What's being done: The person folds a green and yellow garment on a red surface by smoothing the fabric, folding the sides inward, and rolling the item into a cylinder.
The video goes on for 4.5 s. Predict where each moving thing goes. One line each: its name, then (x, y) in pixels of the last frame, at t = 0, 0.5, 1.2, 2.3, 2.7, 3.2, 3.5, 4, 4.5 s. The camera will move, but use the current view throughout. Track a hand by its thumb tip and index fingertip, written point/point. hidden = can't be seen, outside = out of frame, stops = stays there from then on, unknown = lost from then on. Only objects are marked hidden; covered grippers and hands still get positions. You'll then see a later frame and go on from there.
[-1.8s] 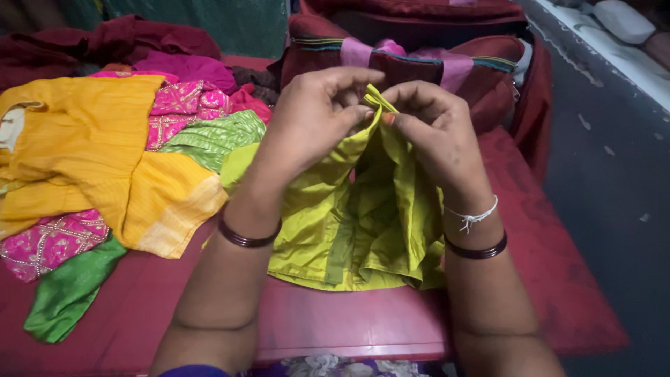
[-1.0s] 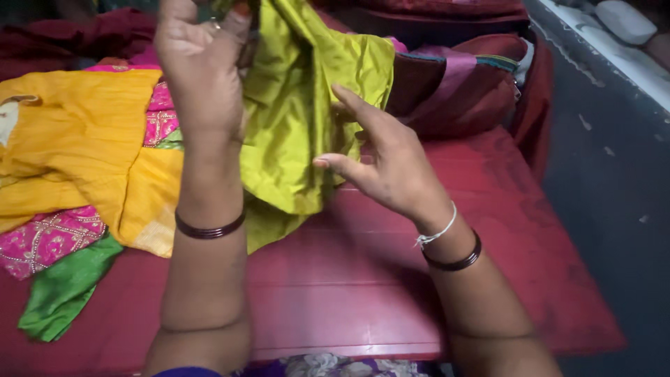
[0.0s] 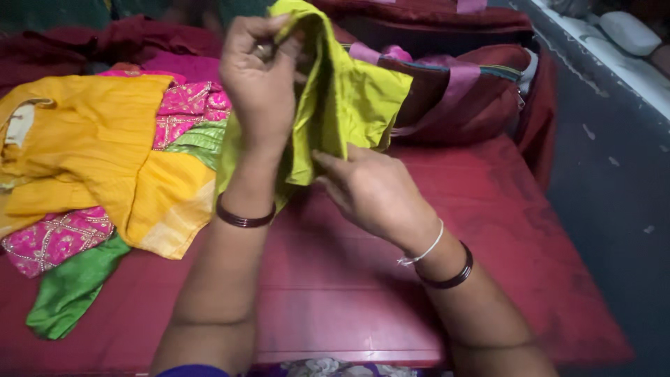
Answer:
lime-yellow satin blouse: (322, 105) (350, 98) (335, 107) (162, 162) (163, 143) (197, 147) (179, 142) (192, 149) (240, 145)
left hand: (299, 34)/(282, 24) (341, 58)/(340, 30) (250, 24)/outside (167, 15)/outside (153, 29)/(149, 10) (171, 11)/outside (156, 17)/outside (206, 33)/(190, 13) (235, 36)/(216, 14)
right hand: (318, 187)/(316, 154) (381, 145)/(393, 151) (435, 120)/(427, 108) (386, 208)/(388, 149) (249, 251)/(260, 147) (372, 141)/(351, 107) (284, 196)/(284, 118) (294, 196)/(283, 177) (322, 153)/(326, 132)

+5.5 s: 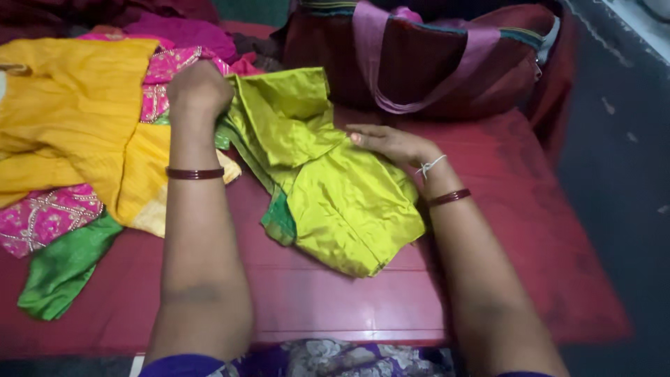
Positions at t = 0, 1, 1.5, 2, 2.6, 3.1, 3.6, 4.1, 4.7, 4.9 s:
lime-yellow satin blouse: (325, 173) (334, 168) (322, 143) (336, 173) (369, 166) (356, 153) (354, 155) (382, 154) (384, 165) (383, 165)
left hand: (221, 87)/(214, 87) (314, 95)/(320, 75) (372, 165)/(377, 159) (269, 118)/(300, 119) (406, 147)/(425, 112) (430, 224)/(441, 189) (436, 225)/(437, 187) (416, 200)/(421, 181) (338, 178)/(349, 147) (304, 131)/(307, 124)
right hand: (354, 142)/(349, 130) (424, 145)/(409, 127) (418, 173)/(395, 154) (415, 138)/(408, 128) (448, 159)/(442, 152) (461, 158)/(452, 143) (467, 160)/(452, 147) (491, 159)/(487, 151) (483, 147)/(480, 146) (467, 156)/(468, 144)

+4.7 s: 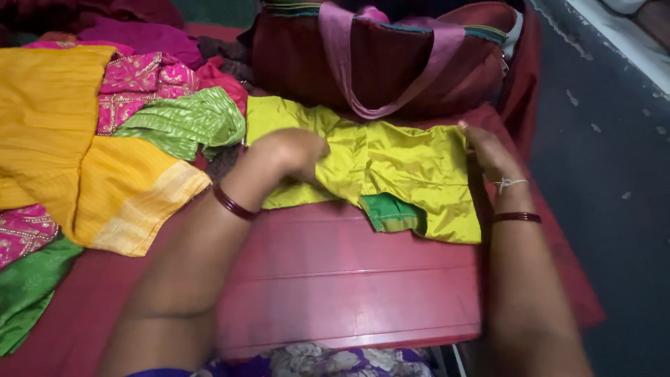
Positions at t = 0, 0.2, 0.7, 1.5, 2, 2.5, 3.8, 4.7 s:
lime-yellow satin blouse: (361, 168) (360, 168) (359, 170) (361, 166) (361, 169) (377, 177) (358, 161) (363, 163)
left hand: (314, 185)/(324, 152) (274, 138)/(278, 130) (279, 138)/(277, 130) (372, 189)/(383, 162) (374, 199)/(380, 160) (379, 198)/(383, 169) (387, 207)/(394, 179) (385, 210)/(395, 176)
right hand: (460, 144)/(457, 143) (445, 153)/(445, 142) (453, 139)/(450, 141) (444, 136)/(456, 121) (448, 170)/(435, 144) (464, 152)/(460, 127) (430, 158)/(446, 129) (470, 161)/(478, 155)

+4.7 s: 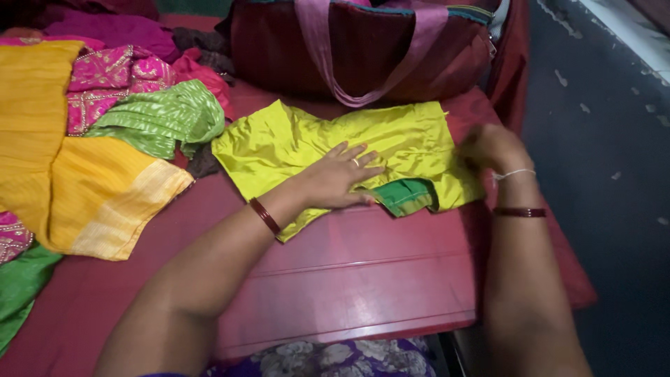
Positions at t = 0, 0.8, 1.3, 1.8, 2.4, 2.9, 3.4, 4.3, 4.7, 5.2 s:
lime-yellow satin blouse: (351, 155) (354, 163) (343, 164) (349, 164) (351, 164) (348, 162) (347, 170) (347, 172) (349, 174) (355, 172)
left hand: (374, 203)/(383, 168) (363, 173)/(363, 135) (281, 138)/(270, 120) (316, 160)/(317, 146) (324, 167)/(315, 129) (307, 123)/(279, 129) (302, 130)/(286, 120) (265, 134)/(273, 92) (243, 162)/(257, 128) (278, 132)/(278, 74)
right hand: (459, 149)/(467, 143) (389, 153)/(405, 119) (389, 167)/(404, 123) (405, 147)/(428, 114) (437, 135)/(449, 117) (441, 125)/(444, 123) (443, 128)/(458, 117) (294, 224)/(283, 205) (292, 254)/(271, 229) (305, 238)/(292, 228)

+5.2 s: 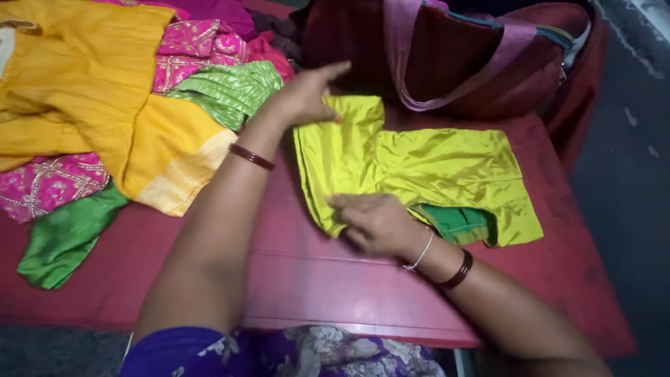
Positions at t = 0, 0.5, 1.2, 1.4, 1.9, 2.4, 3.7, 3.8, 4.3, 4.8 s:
lime-yellow satin blouse: (406, 170) (393, 173) (389, 167) (389, 170) (437, 108) (407, 207) (379, 202) (380, 201) (390, 197) (381, 198)
left hand: (333, 120)/(344, 64) (373, 155)/(374, 145) (350, 158)/(335, 121) (343, 158)/(348, 120) (336, 89)/(390, 14) (388, 225)/(399, 192) (427, 234)/(415, 221) (422, 224)/(426, 201) (420, 222)/(432, 183) (422, 206)/(430, 169)
right hand: (348, 226)/(338, 214) (385, 161)/(381, 150) (466, 149)/(486, 126) (467, 157)/(497, 121) (545, 120)/(562, 94) (532, 187)/(522, 174) (471, 140)/(477, 127) (457, 143)/(460, 132) (425, 153)/(437, 133) (466, 197)/(476, 201)

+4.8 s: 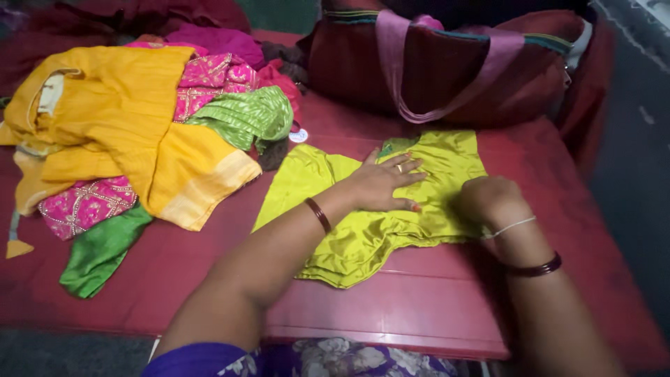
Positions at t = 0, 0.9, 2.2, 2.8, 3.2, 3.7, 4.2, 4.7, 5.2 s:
lime-yellow satin blouse: (372, 204) (331, 197) (347, 190) (368, 174) (368, 173) (370, 170) (372, 172) (382, 172) (386, 198)
left hand: (416, 210)/(423, 173) (352, 186)/(344, 152) (298, 158)/(302, 128) (286, 150)/(297, 140) (290, 158)/(303, 139) (283, 169)/(304, 138) (271, 186)/(312, 139) (287, 178)/(299, 177) (335, 269)/(330, 252)
right hand: (463, 199)/(474, 202) (382, 224)/(348, 189) (335, 257)/(321, 240) (353, 207)/(347, 181) (365, 196)/(367, 161) (364, 197)/(352, 187) (364, 192)/(362, 182) (371, 199)/(363, 185) (435, 179)/(455, 181)

